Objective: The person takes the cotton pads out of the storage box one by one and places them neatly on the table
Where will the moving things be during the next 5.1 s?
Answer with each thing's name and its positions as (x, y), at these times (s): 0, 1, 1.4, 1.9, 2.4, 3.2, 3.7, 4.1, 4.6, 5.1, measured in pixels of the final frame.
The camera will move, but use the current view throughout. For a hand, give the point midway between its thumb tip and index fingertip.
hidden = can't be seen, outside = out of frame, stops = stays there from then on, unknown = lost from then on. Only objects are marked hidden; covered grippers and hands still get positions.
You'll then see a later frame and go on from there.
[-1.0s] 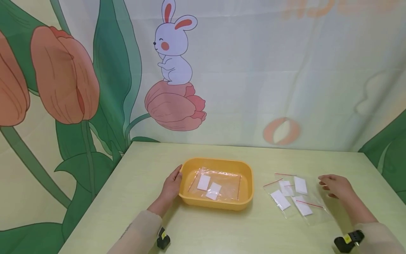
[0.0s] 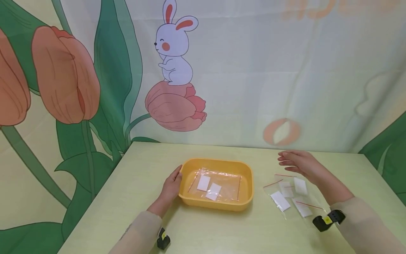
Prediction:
right hand: (267, 151) (225, 149) (216, 156) (212, 165) (214, 170) (215, 173) (213, 172) (210, 175) (208, 172) (208, 167)

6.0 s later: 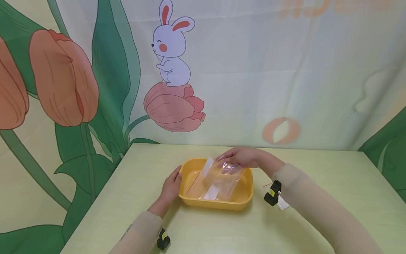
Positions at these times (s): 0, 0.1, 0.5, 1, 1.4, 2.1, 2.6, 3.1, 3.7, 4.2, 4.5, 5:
clear zip bag with white cotton pad: (221, 177) (223, 176) (235, 173) (254, 174) (270, 182) (294, 197) (301, 204) (299, 204) (297, 205) stops
right hand: (215, 158) (217, 158) (228, 154) (247, 157) (261, 166) (284, 181) (290, 188) unknown

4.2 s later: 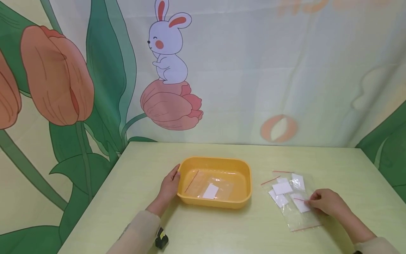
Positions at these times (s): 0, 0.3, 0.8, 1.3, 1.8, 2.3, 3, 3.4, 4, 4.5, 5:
right hand: (293, 194) (293, 192) (293, 180) (286, 163) (267, 151) (247, 146) (223, 149) (215, 151) (207, 157) (205, 164) (206, 168)

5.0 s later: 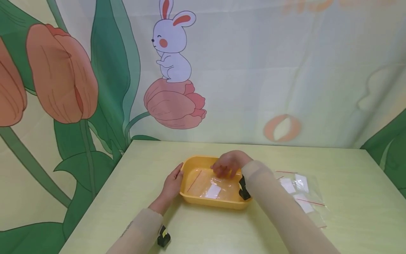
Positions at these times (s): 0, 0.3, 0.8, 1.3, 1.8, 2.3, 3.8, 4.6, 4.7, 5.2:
clear zip bag with white cotton pad: (211, 187) (211, 187) (211, 186) (211, 184) (218, 179) (225, 170) (291, 183) (313, 197) (319, 201) (325, 209)
right hand: (208, 167) (209, 170) (206, 173) (206, 170) (208, 163) (216, 155) (278, 160) (302, 176) (306, 179) (313, 189)

